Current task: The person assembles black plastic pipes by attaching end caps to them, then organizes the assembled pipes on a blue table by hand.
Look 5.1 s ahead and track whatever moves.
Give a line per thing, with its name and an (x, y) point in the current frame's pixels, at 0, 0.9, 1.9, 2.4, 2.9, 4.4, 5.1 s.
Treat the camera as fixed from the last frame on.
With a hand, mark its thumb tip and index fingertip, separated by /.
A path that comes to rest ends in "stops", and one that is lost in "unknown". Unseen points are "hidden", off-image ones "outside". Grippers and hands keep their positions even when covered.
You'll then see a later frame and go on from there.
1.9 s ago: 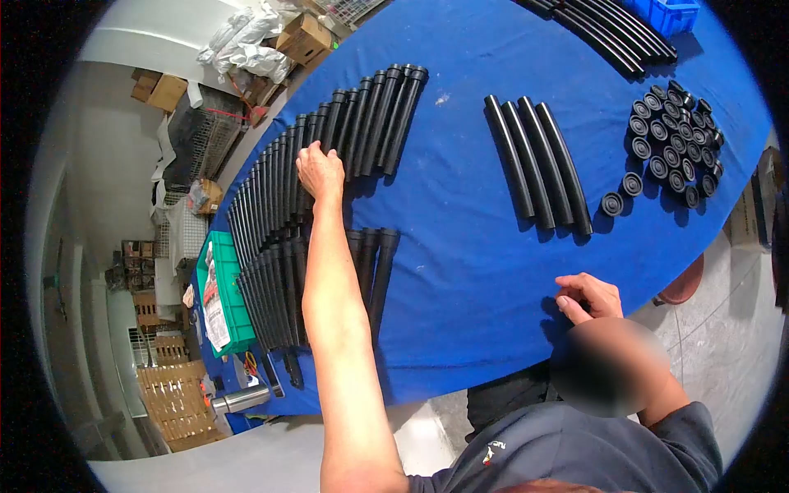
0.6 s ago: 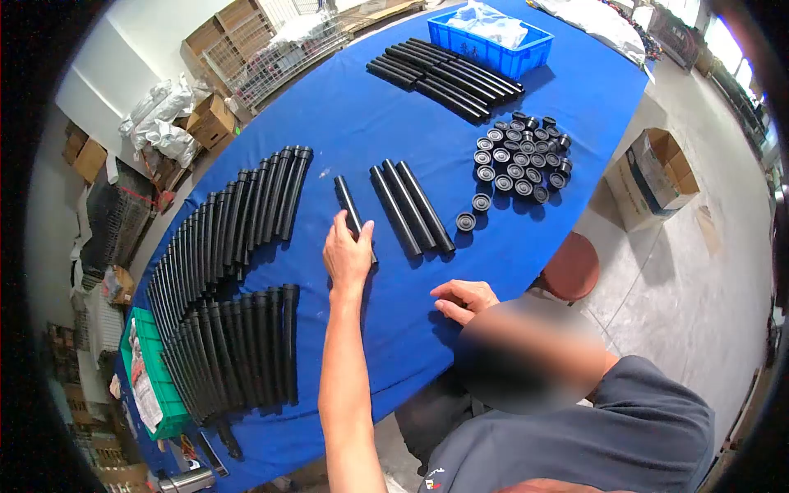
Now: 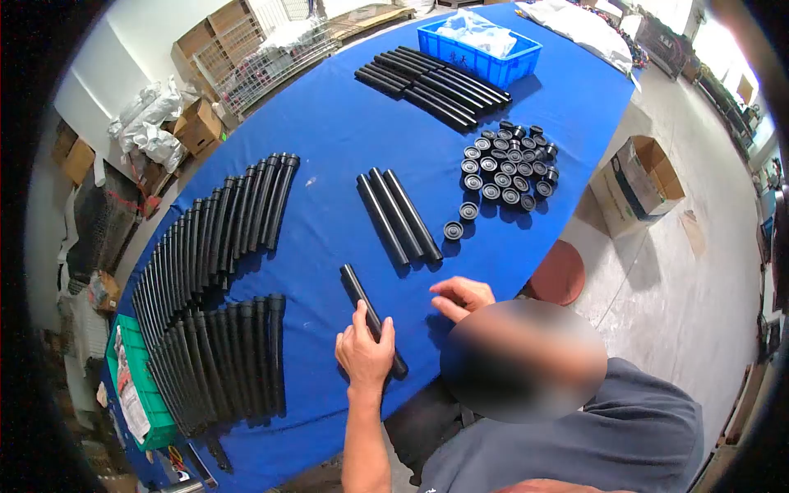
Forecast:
black plastic pipe: (372, 320) (372, 321) (388, 329) (415, 333) (424, 337) (422, 334) (390, 310)
black round end cap: (452, 230) (487, 259) stops
left hand: (384, 319)/(361, 300) (384, 323)/(360, 304) (393, 329)/(378, 320) (406, 358)/(391, 346) (406, 375)/(397, 355) (391, 361)/(389, 341) (385, 332)/(378, 330)
right hand: (438, 299)/(436, 285) (485, 273)/(484, 246) (423, 342)/(409, 315) (436, 344)/(414, 314) (444, 346)/(422, 328) (441, 343)/(415, 322) (425, 323)/(419, 307)

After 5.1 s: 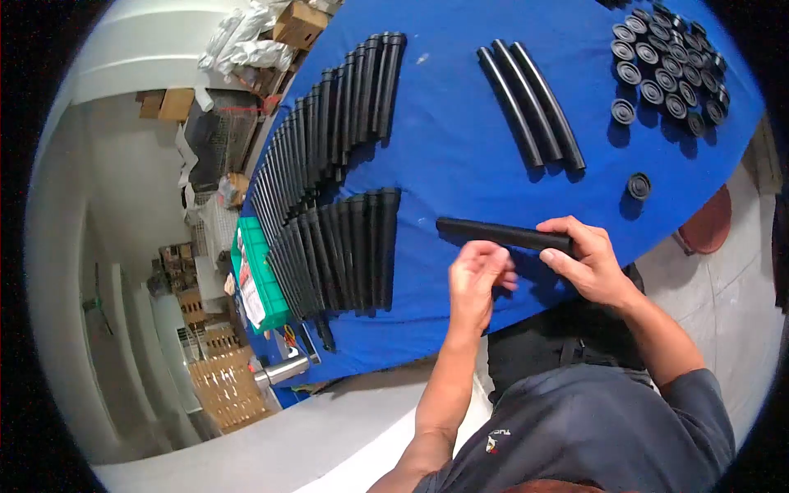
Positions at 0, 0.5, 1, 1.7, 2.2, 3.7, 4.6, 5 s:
black plastic pipe: (504, 234) (473, 241) (457, 248) (463, 241) (464, 239) (472, 226) (469, 236) (464, 236)
black round end cap: (639, 186) (639, 186) (581, 219) (555, 225) (556, 236) (562, 230) (557, 236) (551, 240)
left hand: (500, 250)/(494, 244) (495, 243)/(500, 219) (496, 247)/(483, 227) (497, 242)/(481, 219) (499, 241)/(485, 220) (477, 225)/(476, 214) (475, 238)/(465, 222) (471, 234)/(468, 223)
right hand: (545, 255)/(544, 231) (572, 267)/(580, 217) (570, 241)/(572, 210) (541, 243)/(539, 212) (541, 248)/(540, 218) (538, 248)/(537, 223) (529, 263)/(534, 235) (523, 262)/(528, 236)

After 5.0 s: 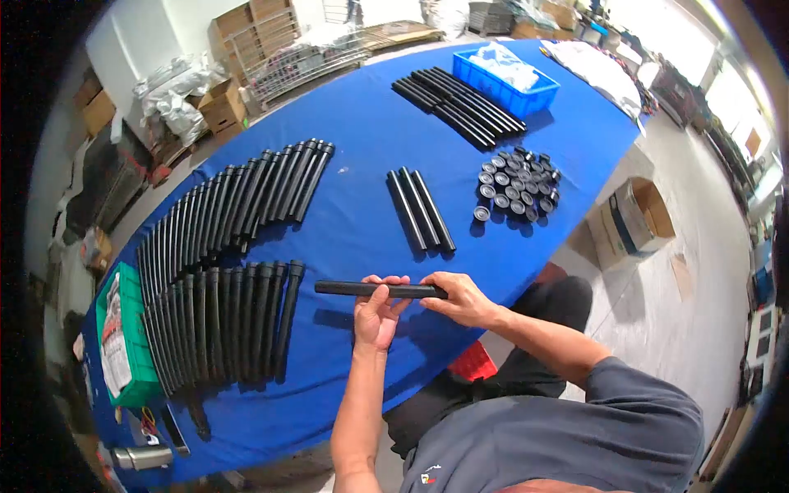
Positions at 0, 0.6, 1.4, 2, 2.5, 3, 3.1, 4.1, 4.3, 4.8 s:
black plastic pipe: (376, 290) (375, 279) (379, 233) (388, 231) (404, 231) (425, 230) (425, 229) (418, 235) (423, 233) (418, 238)
black round end cap: (439, 292) (437, 270) (436, 244) (444, 243) (452, 247) hidden hidden hidden hidden hidden
left hand: (381, 288)/(379, 280) (384, 285)/(375, 274) (395, 246)/(388, 237) (401, 248)/(391, 239) (394, 251)/(387, 239) (403, 249)/(398, 236) (401, 251)/(393, 238) (388, 252)/(388, 239) (392, 252)/(396, 238) (382, 251)/(386, 238)
right hand: (424, 303)/(423, 288) (426, 288)/(418, 275) (432, 263)/(426, 237) (434, 263)/(430, 242) (436, 268)/(431, 248) (443, 267)/(441, 244) (445, 268)/(442, 246) (445, 270)/(444, 250) (444, 266)/(442, 244) (441, 272)/(438, 254)

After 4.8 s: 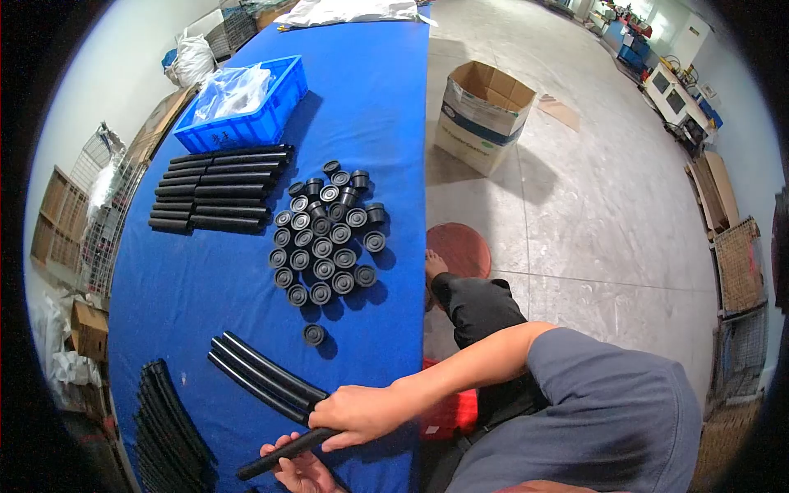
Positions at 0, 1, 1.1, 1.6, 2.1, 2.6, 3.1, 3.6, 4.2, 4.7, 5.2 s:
black plastic pipe: (284, 454) (292, 452) (294, 451) (311, 452) outside outside stops
black round end cap: hidden (339, 428) (345, 415) (344, 401) (276, 485) (259, 485) stops
black plastic pipe: (255, 389) (255, 389) (255, 389) (255, 389) (255, 389) (255, 389) (255, 389) (247, 405) (284, 461) (357, 473) (352, 472)
black round end cap: (314, 334) (314, 334) (314, 334) (314, 334) (314, 334) (314, 334) (314, 334) (304, 334) (300, 345) stops
left hand: (277, 461)/(266, 443) (286, 457)/(270, 443) (289, 462)/(269, 445) (316, 468)/(290, 460) outside outside (294, 471)/(269, 467) (273, 413)/(240, 413) (308, 469)/(272, 461) (373, 487)/(346, 477) (368, 485)/(348, 475)
right hand: (335, 443)/(316, 429) (335, 445)/(320, 429) (330, 446)/(322, 431) (335, 439)/(324, 427) (328, 453)/(293, 428) (330, 449)/(311, 434) (316, 394)/(304, 383) (318, 348)/(295, 331) (321, 415)/(294, 391) (375, 469)/(348, 469) (372, 473)/(344, 462)

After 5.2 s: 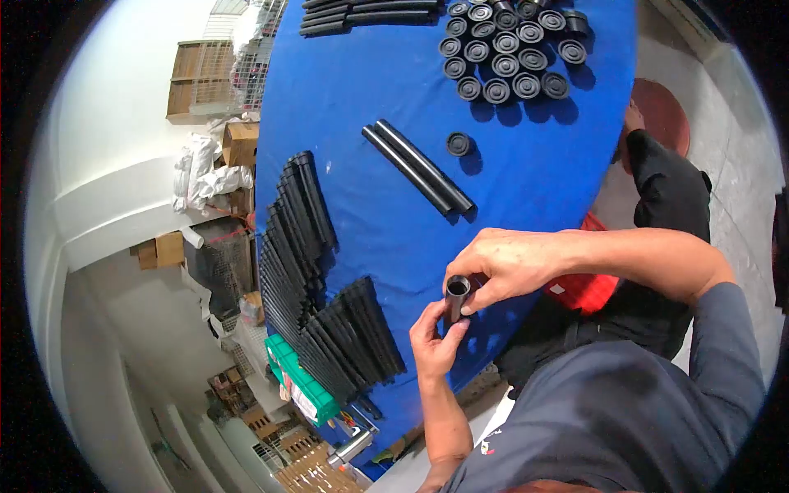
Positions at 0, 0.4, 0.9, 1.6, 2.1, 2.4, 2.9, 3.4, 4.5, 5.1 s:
black plastic pipe: (455, 302) (429, 299) (452, 299) (456, 320) (457, 319) (455, 322) (431, 264) (383, 242) (395, 246) (399, 250)
black round end cap: (459, 144) (459, 144) (459, 144) (459, 144) (459, 144) (459, 144) (459, 144) (460, 141) (457, 214) (459, 219)
left hand: (462, 321)/(451, 302) (427, 306)/(437, 297) (462, 307)/(438, 299) (456, 339)/(451, 313) (466, 337)/(454, 318) (462, 334)/(453, 313) (423, 274)/(438, 247) (400, 244)/(382, 227) (409, 243)/(400, 228) (417, 242)/(405, 231)
right hand: (471, 316)/(451, 290) (471, 304)/(450, 278) (466, 319)/(435, 297) (475, 322)/(452, 309) (476, 322)/(455, 307) (475, 322)/(459, 299) (453, 282)/(459, 249) (462, 167)/(437, 147) (449, 238)/(430, 212) (450, 241)/(430, 216)

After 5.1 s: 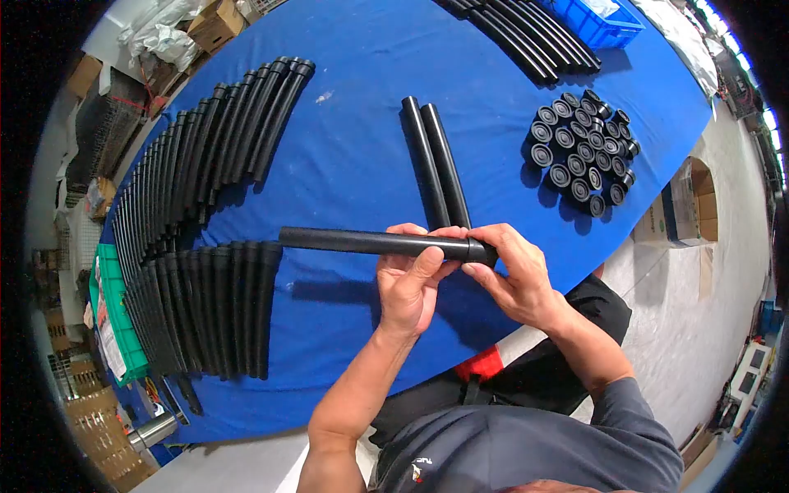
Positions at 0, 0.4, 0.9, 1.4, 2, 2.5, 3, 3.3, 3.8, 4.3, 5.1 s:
black plastic pipe: (380, 243) (380, 239) (383, 235) (401, 244) (412, 248) (423, 249) (410, 244) stops
black round end cap: (482, 253) (479, 251) (485, 247) (489, 255) (490, 269) (497, 265) (485, 261) (477, 265) (480, 263) (483, 269) (474, 260)
left hand: (438, 250)/(424, 229) (434, 246)/(425, 228) (398, 234)/(390, 210) (391, 239)/(383, 218) (385, 241)/(386, 219) (393, 245)/(400, 228) (389, 242)/(397, 222) (388, 238)/(397, 225) (387, 239)/(389, 218) (384, 237)/(388, 218) (388, 234)/(394, 215)
right hand: (468, 268)/(472, 234) (464, 266)/(469, 234) (470, 266)/(478, 232) (471, 272)/(475, 243) (468, 286)/(479, 258) (477, 276)/(474, 256) (460, 281)/(463, 249) (460, 280)/(472, 256) (467, 284)/(470, 249) stops

